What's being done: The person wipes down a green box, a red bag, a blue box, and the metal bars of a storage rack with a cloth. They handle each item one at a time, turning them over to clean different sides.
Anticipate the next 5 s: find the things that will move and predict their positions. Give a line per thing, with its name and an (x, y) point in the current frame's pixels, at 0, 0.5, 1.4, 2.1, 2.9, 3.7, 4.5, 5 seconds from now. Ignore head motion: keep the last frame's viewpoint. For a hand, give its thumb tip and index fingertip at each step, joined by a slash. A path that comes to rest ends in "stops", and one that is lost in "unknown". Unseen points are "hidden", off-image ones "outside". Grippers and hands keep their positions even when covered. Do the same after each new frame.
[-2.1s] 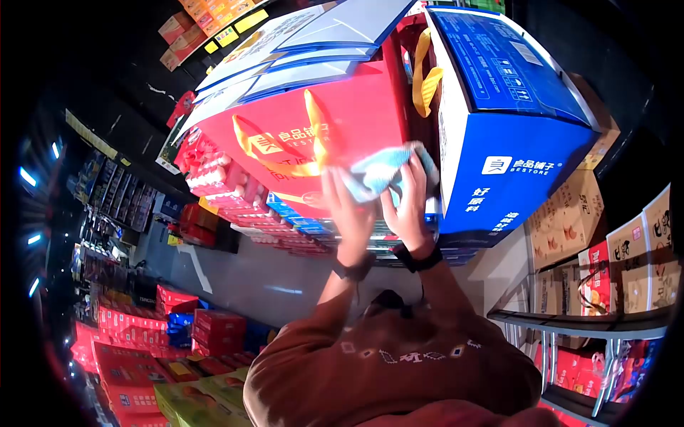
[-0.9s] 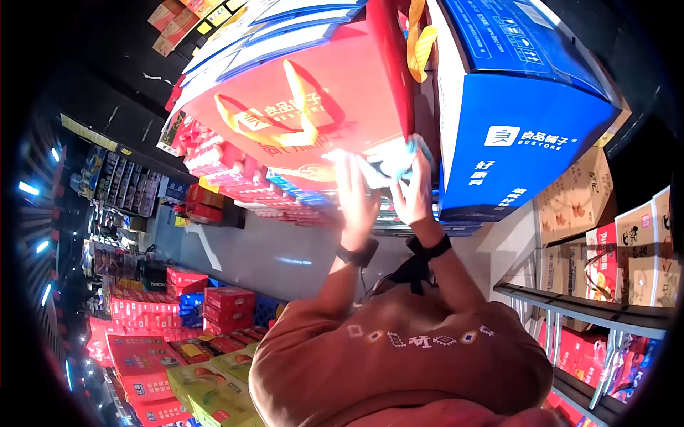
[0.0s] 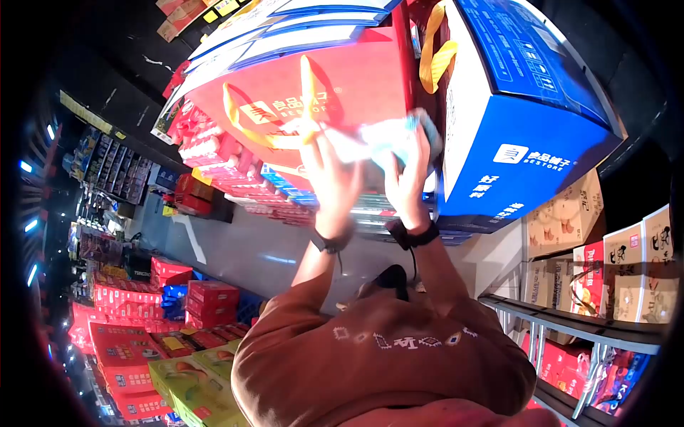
light blue and white cloth: (387, 139) (389, 168) (389, 175) (505, 157) (512, 149) (485, 207) (490, 198) (489, 190)
left hand: (359, 156)/(317, 126) (362, 184)/(344, 155) (358, 192)/(354, 167) (449, 158)/(447, 102) (450, 166)/(429, 121) (448, 213)/(439, 192) (460, 203)/(445, 171) (457, 203)/(444, 161)
right hand: (389, 151)/(413, 125) (397, 177)/(417, 153) (390, 182)/(410, 168) (485, 175)/(511, 165) (493, 172)/(506, 139) (481, 222)/(479, 205) (487, 212)/(487, 197) (482, 203)/(486, 186)

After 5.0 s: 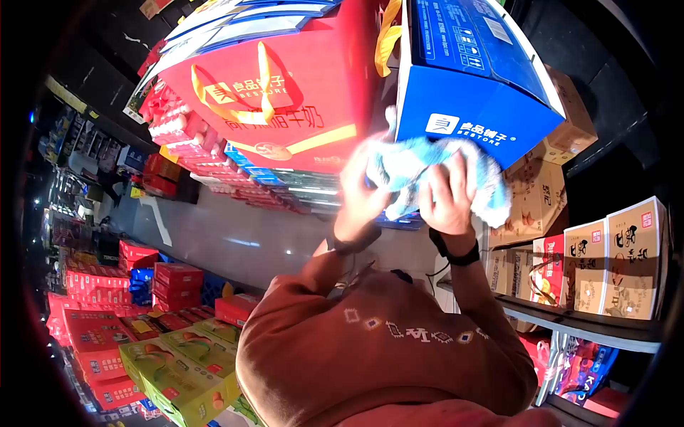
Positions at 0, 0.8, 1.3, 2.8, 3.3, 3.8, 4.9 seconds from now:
light blue and white cloth: (430, 168) (423, 190) (450, 137) (458, 145) (432, 195) (482, 141) (510, 122)
left hand: (397, 178)/(387, 139) (395, 192)/(383, 158) (409, 145)/(389, 103) (408, 153)/(390, 102) (405, 190)/(380, 161) (463, 145)/(427, 113) (486, 143)/(491, 107)
right hand: (424, 181)/(427, 164) (420, 203)/(420, 192) (448, 156)/(454, 126) (458, 162)/(466, 144) (431, 200)/(427, 191) (488, 163)/(522, 132) (509, 156)/(534, 94)

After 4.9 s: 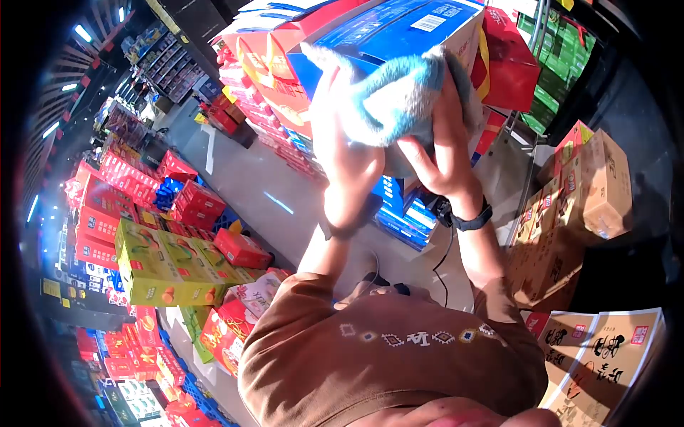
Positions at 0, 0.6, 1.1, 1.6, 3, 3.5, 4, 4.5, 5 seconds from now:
light blue and white cloth: (393, 98) (393, 193) (394, 110) (391, 197) (391, 161) (394, 176) (372, 161) (335, 122) (359, 172)
left hand: (374, 118)/(350, 77) (388, 195)/(368, 171) (375, 128)/(347, 91) (391, 200)/(370, 179) (390, 161)/(363, 133) (390, 169)/(374, 147) (355, 154)/(340, 133) (327, 119)/(309, 84) (344, 170)/(346, 145)
right hand: (399, 135)/(425, 71) (400, 204)/(407, 176) (399, 144)/(430, 87) (399, 204)/(409, 176) (399, 180)/(413, 135) (402, 187)/(411, 155) (378, 168)/(413, 152) (353, 117)/(373, 105) (360, 175)/(383, 165)

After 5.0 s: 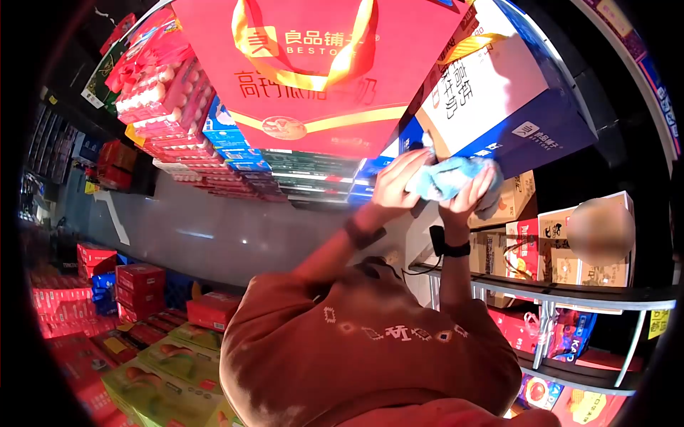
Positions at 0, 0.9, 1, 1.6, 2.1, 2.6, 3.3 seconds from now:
light blue and white cloth: (449, 178) (434, 184) (443, 181) (544, 127) (454, 181) (436, 188) (484, 161)
left hand: (420, 181)/(427, 153) (410, 186)/(413, 157) (418, 186)/(418, 153) (511, 136)/(517, 65) (435, 181)/(423, 144) (416, 197)/(407, 162) (459, 158)/(458, 121)
right hand: (448, 181)/(469, 165) (433, 190)/(444, 181) (442, 185)/(448, 175) (537, 144)/(570, 129) (452, 191)/(456, 189) (440, 196)/(439, 195) (492, 172)/(504, 163)

